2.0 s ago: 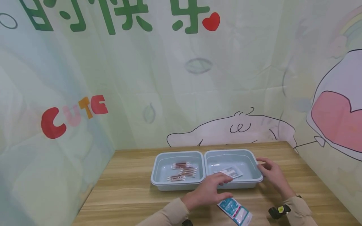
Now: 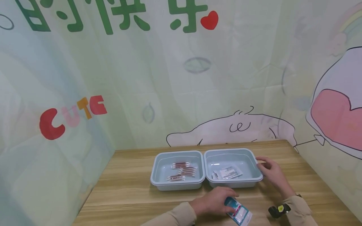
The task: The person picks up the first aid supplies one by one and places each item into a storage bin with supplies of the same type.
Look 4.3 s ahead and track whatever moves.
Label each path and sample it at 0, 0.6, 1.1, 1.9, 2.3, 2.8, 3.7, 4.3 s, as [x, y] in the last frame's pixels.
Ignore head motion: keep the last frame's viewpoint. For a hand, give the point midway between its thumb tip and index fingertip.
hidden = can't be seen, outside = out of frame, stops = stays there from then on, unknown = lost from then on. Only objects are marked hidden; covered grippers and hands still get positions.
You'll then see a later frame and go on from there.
teal and white first aid packet: [238, 211] [238, 212] [239, 212] [235, 215] [236, 213] [237, 209] [239, 206] [239, 201]
left hand: [229, 202] [229, 203] [227, 206] [223, 206] [224, 204] [225, 201] [226, 198] [226, 194]

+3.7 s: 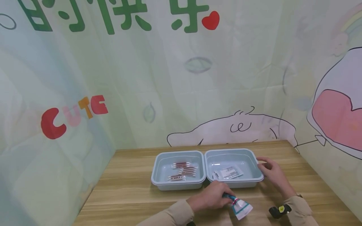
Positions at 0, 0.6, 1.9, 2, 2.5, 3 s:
teal and white first aid packet: [239, 206] [239, 201] [236, 186] [236, 185] [235, 182] [233, 179]
left hand: [227, 198] [227, 194] [223, 180] [223, 180] [222, 177] [220, 174]

